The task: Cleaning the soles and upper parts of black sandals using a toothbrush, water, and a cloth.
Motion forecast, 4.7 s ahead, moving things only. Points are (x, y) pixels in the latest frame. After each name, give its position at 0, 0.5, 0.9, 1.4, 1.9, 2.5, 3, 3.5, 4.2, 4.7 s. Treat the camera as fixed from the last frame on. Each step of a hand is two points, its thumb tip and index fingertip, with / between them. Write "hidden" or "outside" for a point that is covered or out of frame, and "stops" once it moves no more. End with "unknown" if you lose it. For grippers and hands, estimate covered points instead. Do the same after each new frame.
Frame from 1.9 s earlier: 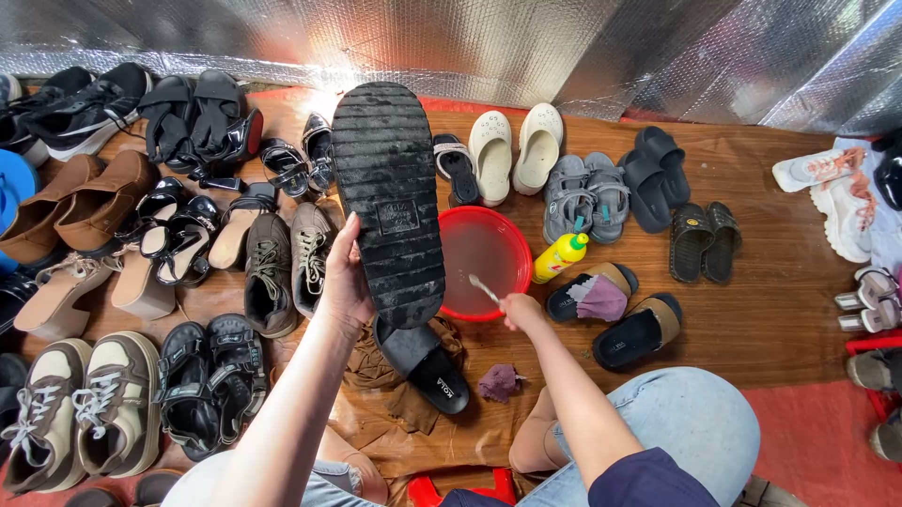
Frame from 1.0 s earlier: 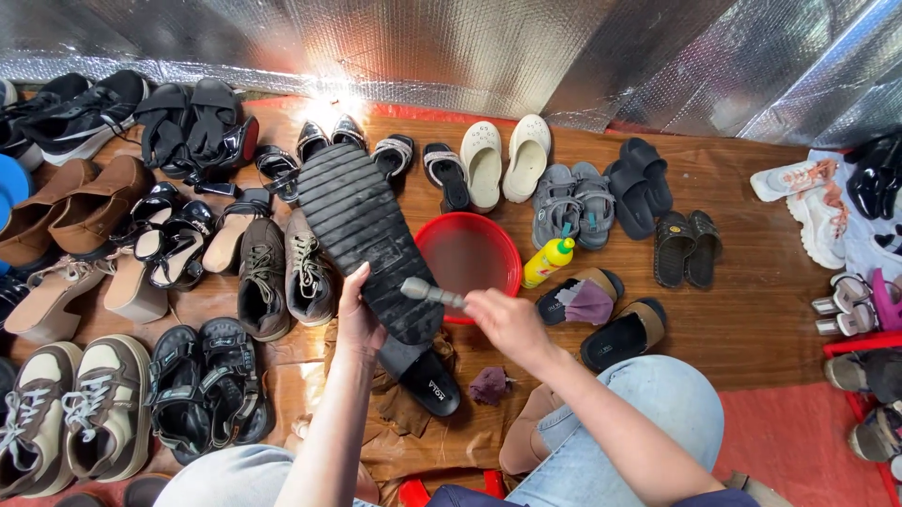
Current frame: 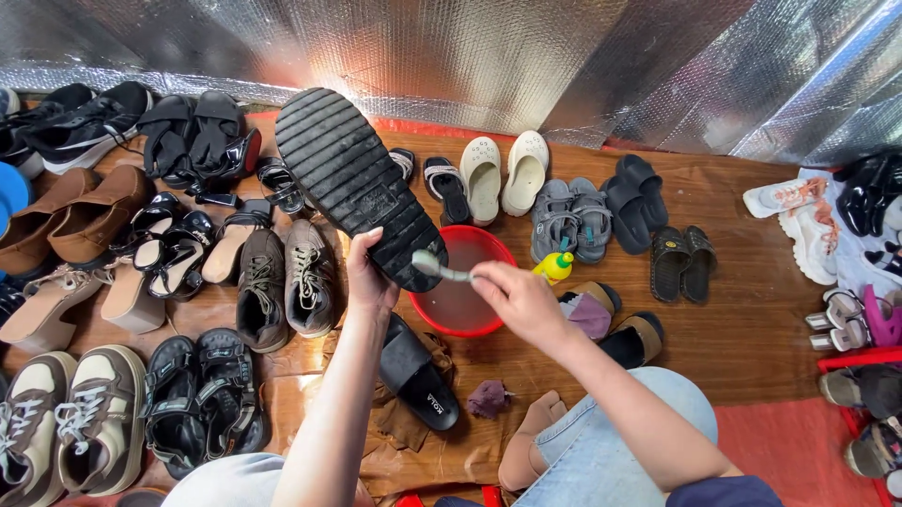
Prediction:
black slide sandal: (359, 187) (329, 213) (334, 215) (339, 223) (354, 225) (390, 231) (391, 226) (362, 229) (359, 236) (360, 246)
toothbrush: (454, 273) (446, 268) (438, 286) (441, 274) (437, 289) (450, 289) (467, 281) (487, 261) hidden hidden
left hand: (374, 228)/(383, 218) (337, 248)/(354, 235) (343, 244)/(359, 238) (346, 251)/(360, 245) (352, 245)/(366, 239) (380, 244)/(398, 243) (381, 245)/(399, 240) (354, 244)/(376, 238) (359, 249)/(375, 246) (355, 258)/(375, 257)
right hand: (476, 281)/(468, 276) (462, 284)/(464, 292) (451, 302)/(460, 308) (455, 289)/(467, 297) (452, 301)/(462, 302) (464, 283)/(468, 281) (484, 279)/(484, 277) (501, 262)/(505, 263) (543, 303)/(544, 316) (558, 262)/(525, 280)

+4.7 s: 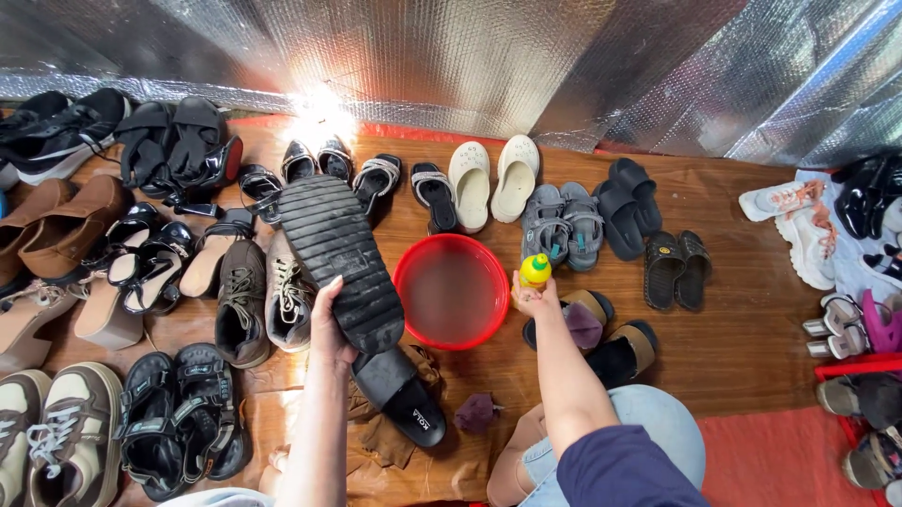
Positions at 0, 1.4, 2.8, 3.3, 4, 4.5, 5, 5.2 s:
black slide sandal: (340, 262) (350, 262) (319, 262) (316, 257) (338, 263) (380, 262) stops
toothbrush: hidden hidden (470, 308) (465, 332) (452, 306) (440, 303) (425, 319) (431, 315)
yellow detergent bottle: (534, 273) (531, 285) (517, 299) stops
left hand: (335, 275)/(356, 272) (320, 262)/(363, 261) (289, 272)/(326, 264) (292, 273)/(329, 260) (292, 278)/(342, 263) (334, 268)/(380, 267) (343, 273)/(392, 268) (336, 275)/(383, 268)
right hand: (549, 267)/(516, 286) (556, 272)/(527, 287) (479, 314)/(477, 315) (469, 351)/(470, 346) (463, 323)/(455, 332) (450, 299)/(478, 300) (437, 313)/(462, 313) (445, 306)/(469, 306)

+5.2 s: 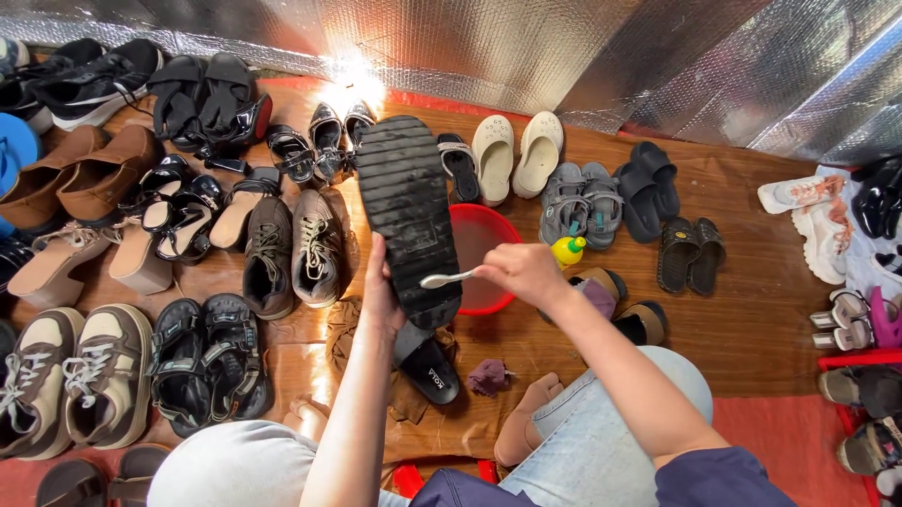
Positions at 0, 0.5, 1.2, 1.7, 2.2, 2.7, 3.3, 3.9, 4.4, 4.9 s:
black slide sandal: (409, 221) (400, 219) (392, 221) (385, 223) (372, 225) (368, 230) (383, 229) (411, 228) (425, 232) (397, 229)
toothbrush: (459, 277) (475, 267) (475, 277) (460, 288) (449, 297) (475, 268) (470, 274) (453, 278) (472, 256) (456, 280)
left hand: (370, 232)/(412, 231) (363, 234)/(407, 230) (356, 233)/(400, 225) (349, 233)/(390, 222) (333, 238)/(370, 223) (326, 237)/(363, 226) (341, 232)/(385, 225) (370, 235)/(415, 229) (387, 239)/(429, 240) (361, 243)/(399, 234)
right hand: (475, 269)/(497, 272) (487, 261)/(518, 263) (487, 271)/(512, 277) (471, 282)/(499, 278) (458, 291)/(487, 291) (486, 259)/(511, 277) (479, 269)/(507, 279) (461, 274)/(493, 281) (481, 252)/(512, 269) (466, 277)/(492, 290)

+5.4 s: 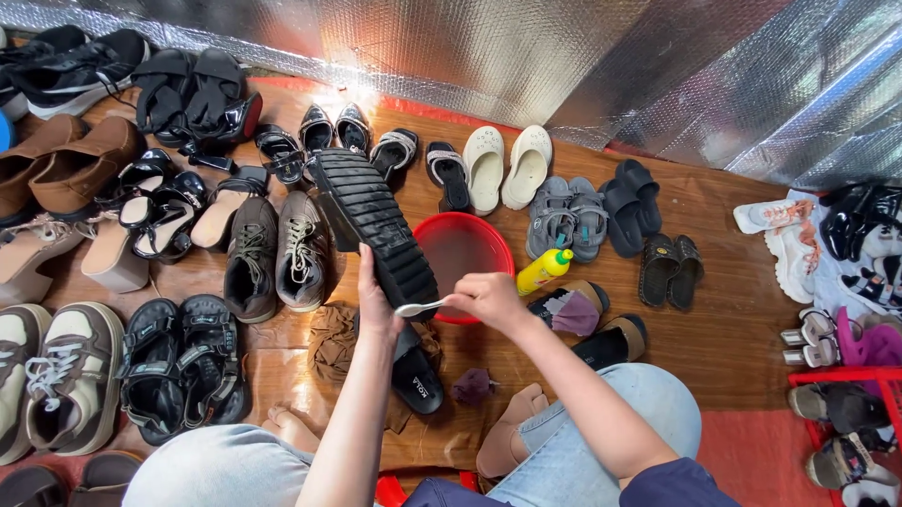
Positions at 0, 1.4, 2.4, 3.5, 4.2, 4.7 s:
black slide sandal: (372, 232) (384, 237) (411, 238) (418, 254) (471, 277) (442, 280)
toothbrush: (433, 306) (453, 429) stops
small purple cloth: (472, 386) (462, 380) (422, 288) (458, 224) (494, 243) (471, 271)
left hand: (360, 244)/(390, 241) (381, 249)/(380, 238) (434, 305)/(407, 252) (434, 275)/(417, 245) (485, 318)/(468, 266) (458, 289)/(449, 275)
right hand: (440, 298)/(466, 305) (454, 387)/(465, 358) (431, 292)/(434, 294) (457, 236)/(458, 231) (482, 243)/(490, 228) (461, 273)/(458, 253)

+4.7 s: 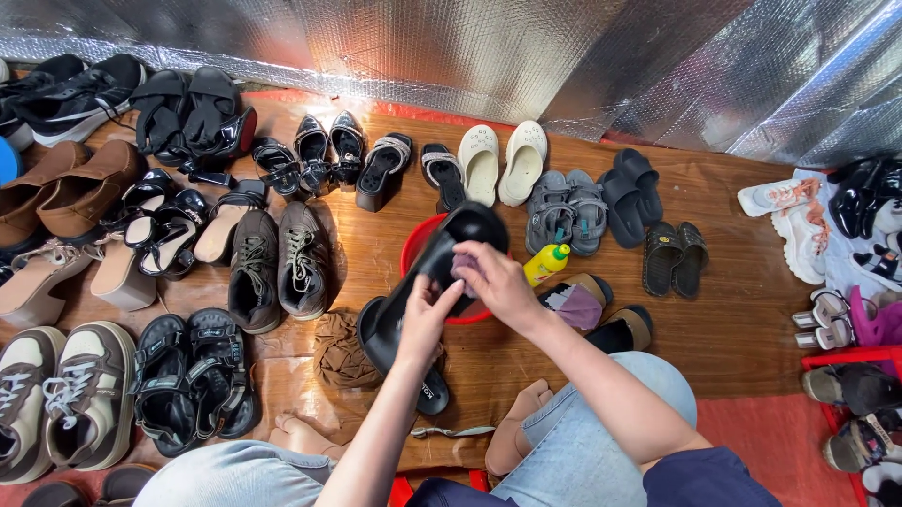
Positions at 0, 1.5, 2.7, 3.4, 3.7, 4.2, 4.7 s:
black slide sandal: (440, 279) (403, 266) (485, 299) (474, 307) (466, 317) (467, 302) (461, 293)
small purple cloth: (465, 269) (484, 275) (473, 241) (508, 220) (466, 234) (480, 232) (460, 230)
left hand: (457, 287)/(447, 273) (455, 292)/(451, 289) (514, 358)/(487, 351) (457, 293)/(449, 248) (456, 296)/(445, 249) (455, 296)/(444, 244) (457, 301)/(445, 258)
right hand: (456, 271)/(453, 251) (486, 268)/(465, 233) (474, 246)/(464, 233) (494, 221)/(495, 200) (475, 243)/(478, 207) (503, 221)/(496, 203) (481, 228)/(477, 217)

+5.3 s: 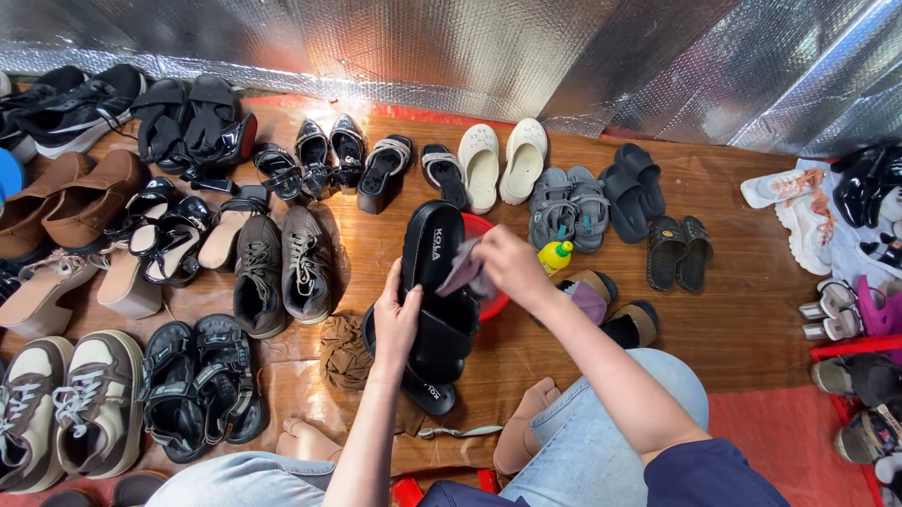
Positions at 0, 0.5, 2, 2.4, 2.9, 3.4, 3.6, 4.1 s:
black slide sandal: (437, 290) (438, 299) (406, 281) (411, 291) (399, 290) (424, 254) (363, 251) (347, 256)
toothbrush: (459, 432) (459, 432) (459, 432) (459, 432) (459, 432) (459, 432) (459, 432) (430, 429)
small purple cloth: (467, 269) (470, 287) (447, 259) (466, 255) (446, 324) (536, 230) (470, 314) (431, 374)
left hand: (419, 290)/(404, 258) (426, 282)/(413, 257) (364, 266)/(331, 269) (427, 285)/(400, 298) (414, 277)/(396, 293) (420, 281)/(404, 268) (362, 271)/(347, 257) (302, 278)/(320, 258)
right hand: (485, 259)/(477, 257) (444, 321)/(449, 330) (469, 284)/(456, 256) (493, 268)/(475, 240) (446, 331)/(436, 314) (558, 218)/(553, 209) (463, 299)/(463, 296) (444, 436)/(449, 431)

